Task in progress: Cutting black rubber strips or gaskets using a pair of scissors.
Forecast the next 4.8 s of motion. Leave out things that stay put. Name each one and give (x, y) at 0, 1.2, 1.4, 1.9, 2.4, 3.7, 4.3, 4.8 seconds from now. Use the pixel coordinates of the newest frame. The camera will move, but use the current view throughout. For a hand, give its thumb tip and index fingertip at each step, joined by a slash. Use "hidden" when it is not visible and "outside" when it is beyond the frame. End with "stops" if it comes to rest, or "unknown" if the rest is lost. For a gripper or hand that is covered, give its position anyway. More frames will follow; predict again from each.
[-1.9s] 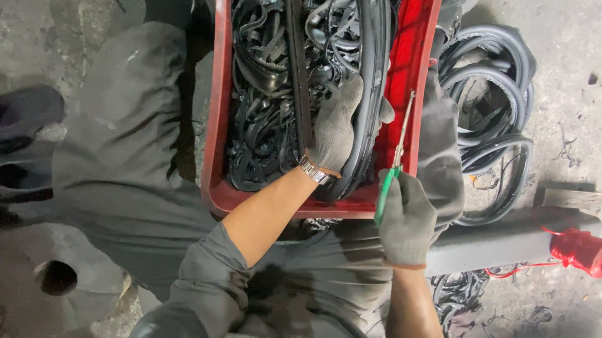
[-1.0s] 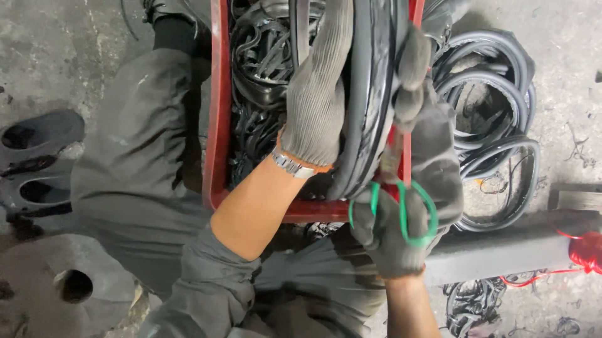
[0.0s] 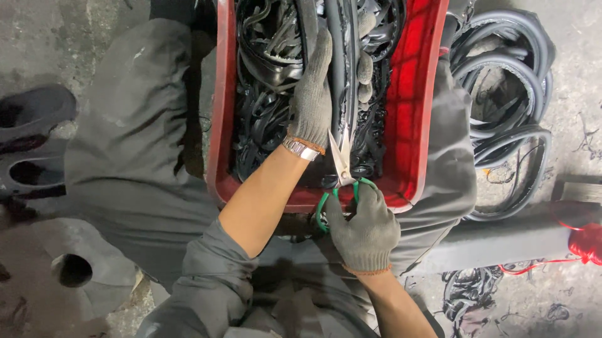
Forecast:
green-handled scissors: (344, 176) (344, 167) (346, 165) (346, 161) (381, 155) (353, 164) (349, 173) (380, 107)
left hand: (324, 35)/(365, 35) (315, 29)/(357, 28) (326, 38)/(349, 30) (320, 30)/(360, 31) (321, 38)/(356, 41) (306, 38)/(333, 45) (318, 38)/(357, 48) (330, 49)/(365, 54)
right hand: (332, 196)/(358, 189) (331, 187)/(352, 182) (330, 185)/(353, 183) (334, 182)/(356, 183) (372, 178)/(369, 171) (346, 184)/(357, 176) (344, 194)/(360, 179) (353, 129)/(370, 126)

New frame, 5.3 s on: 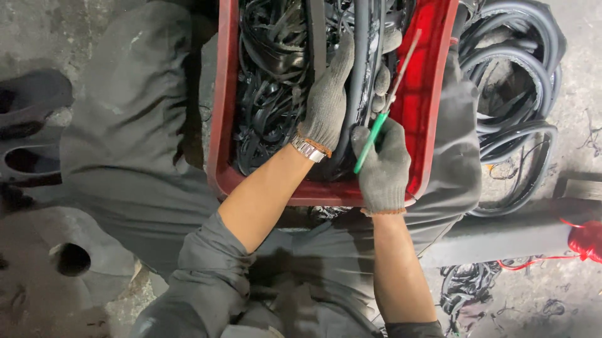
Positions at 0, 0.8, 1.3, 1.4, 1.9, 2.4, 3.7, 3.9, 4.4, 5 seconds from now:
green-handled scissors: (389, 101) (366, 162) (365, 157) (367, 157) (369, 173) (361, 178) (366, 169) (368, 159) (368, 150) (367, 155)
left hand: (345, 38)/(393, 41) (357, 50)/(400, 55) (352, 51)/(395, 50) (351, 47)/(395, 50) (350, 48)/(393, 52) (350, 48)/(396, 51) (352, 50)/(395, 54) (350, 51)/(395, 55) (351, 50)/(392, 54) (348, 54)/(391, 54)
right hand: (362, 132)/(375, 125) (351, 183)/(373, 180) (352, 176)/(375, 169) (355, 176)/(374, 173) (362, 193)/(379, 177) (352, 196)/(371, 186) (357, 188)/(376, 176) (358, 177)/(378, 169) (357, 169)/(377, 164) (356, 176)/(375, 166)

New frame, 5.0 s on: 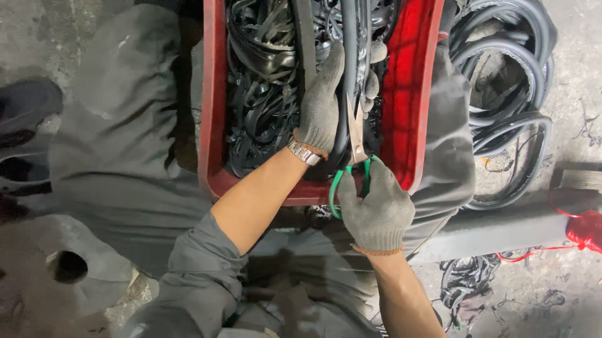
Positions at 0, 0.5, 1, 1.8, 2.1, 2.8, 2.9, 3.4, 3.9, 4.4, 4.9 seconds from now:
green-handled scissors: (357, 151) (361, 134) (368, 135) (365, 136) (366, 147) (370, 123) (372, 120) (368, 138) (387, 171) (357, 158) (360, 148)
black rubber gasket loop: (355, 75) (362, 73) (359, 76) (355, 74) (364, 72) (364, 70) (364, 70) (359, 70) (418, 57) (365, 75) (358, 77)
left hand: (334, 50)/(378, 49) (340, 52)/(386, 55) (342, 52)/(387, 56) (339, 50)/(381, 53) (344, 56)/(387, 58) (349, 58)/(387, 60) (348, 56)/(382, 60) (340, 15)/(391, 24) outside (350, 39)/(391, 37) (340, 37)/(381, 30)
right hand: (348, 172)/(366, 162) (346, 155)/(369, 149) (358, 157)/(373, 148) (355, 158)/(373, 152) (356, 168)/(370, 156) (355, 145)/(380, 135) (357, 143)/(382, 134) (359, 160)/(373, 153) (365, 190)/(388, 182) (345, 176)/(369, 166) (348, 168)/(366, 163)

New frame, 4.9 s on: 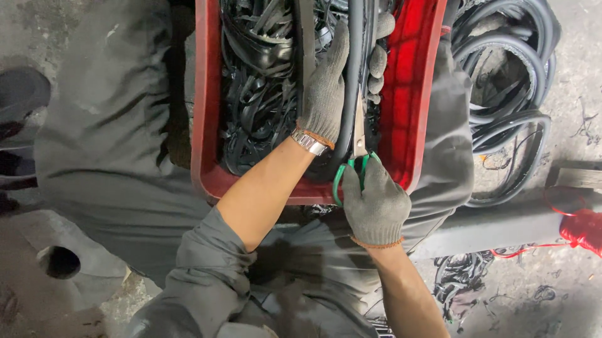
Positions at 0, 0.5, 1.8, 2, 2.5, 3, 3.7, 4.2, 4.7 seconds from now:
green-handled scissors: (359, 146) (356, 155) (356, 173) (353, 174) (353, 168) (364, 170) (368, 161) (370, 146) (369, 129)
black rubber gasket loop: (357, 73) (356, 74) (349, 82) (349, 83) (346, 84) (352, 83) (355, 80) (355, 80) (350, 80)
left hand: (340, 32)/(381, 25) (342, 25)/(379, 29) (322, 26)/(370, 64) (321, 30)/(369, 62) (320, 25)/(362, 53) (326, 30)/(369, 49) (333, 32)/(372, 54) (338, 37)/(373, 42) (332, 32)/(373, 22)
right hand: (347, 167)/(365, 162) (346, 175)/(363, 162) (351, 193)/(365, 177) (342, 193)/(363, 179) (342, 189)/(360, 189) (355, 191)/(375, 175) (356, 187)/(376, 179) (357, 174)/(379, 168) (356, 159)/(373, 156)

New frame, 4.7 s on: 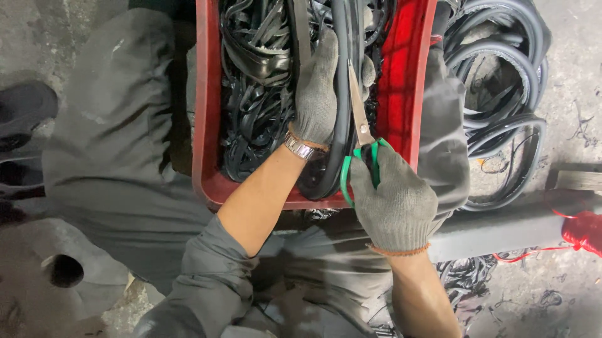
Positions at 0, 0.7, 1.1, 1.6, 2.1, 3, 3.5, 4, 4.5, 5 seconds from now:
green-handled scissors: (364, 131) (358, 127) (371, 127) (361, 164) (354, 165) (349, 157) (362, 155) (359, 154) (358, 140) (363, 146)
black rubber gasket loop: (345, 84) (343, 83) (355, 82) (363, 54) (363, 64) (349, 80) (351, 78) (361, 77) (354, 77) (361, 70)
left hand: (326, 39)/(366, 29) (323, 41)/(359, 38) (332, 39)/(375, 33) outside (347, 27)/(378, 41) (337, 40)/(370, 42) (335, 41)/(375, 39) (343, 49)/(382, 35) (336, 47)/(375, 38) (342, 51)/(383, 41)
right hand: (352, 161)/(369, 157) (344, 154)/(370, 148) (365, 150)/(375, 146) (359, 191)/(363, 178) (342, 183)/(362, 181) (336, 176)/(358, 177) (355, 173)/(366, 168) (347, 175)/(367, 165) (347, 162)/(366, 156) (352, 168)/(368, 162)

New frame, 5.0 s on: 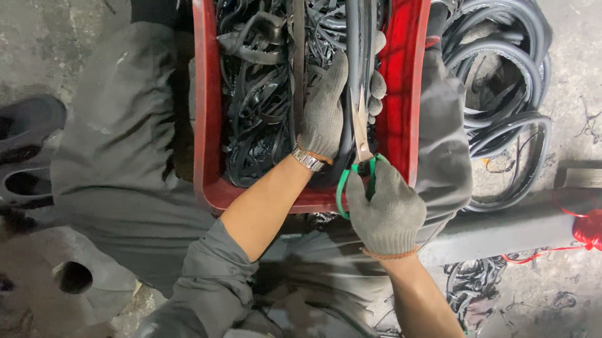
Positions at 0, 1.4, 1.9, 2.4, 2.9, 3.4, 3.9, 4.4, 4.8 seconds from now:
green-handled scissors: (363, 150) (376, 108) (385, 104) (380, 116) (376, 114) (375, 92) (378, 103) (394, 133) (365, 133)
black rubber gasket loop: (358, 75) (355, 77) (370, 85) (366, 83) (363, 84) (359, 78) (357, 72) (397, 18) (368, 32)
left hand: (338, 58)/(379, 46) (340, 63)/(379, 53) (356, 76)/(383, 64) (353, 71)/(386, 61) (349, 70)/(381, 56) (344, 69)/(373, 50) (337, 51)/(370, 46) outside outside
right hand: (352, 172)/(369, 166) (367, 132)/(383, 137) (369, 130)/(392, 132) (363, 141)/(384, 138) (359, 139)/(379, 138) (363, 123)/(392, 127) (367, 133)/(392, 141) (375, 160)/(398, 158) (347, 154)/(379, 139)

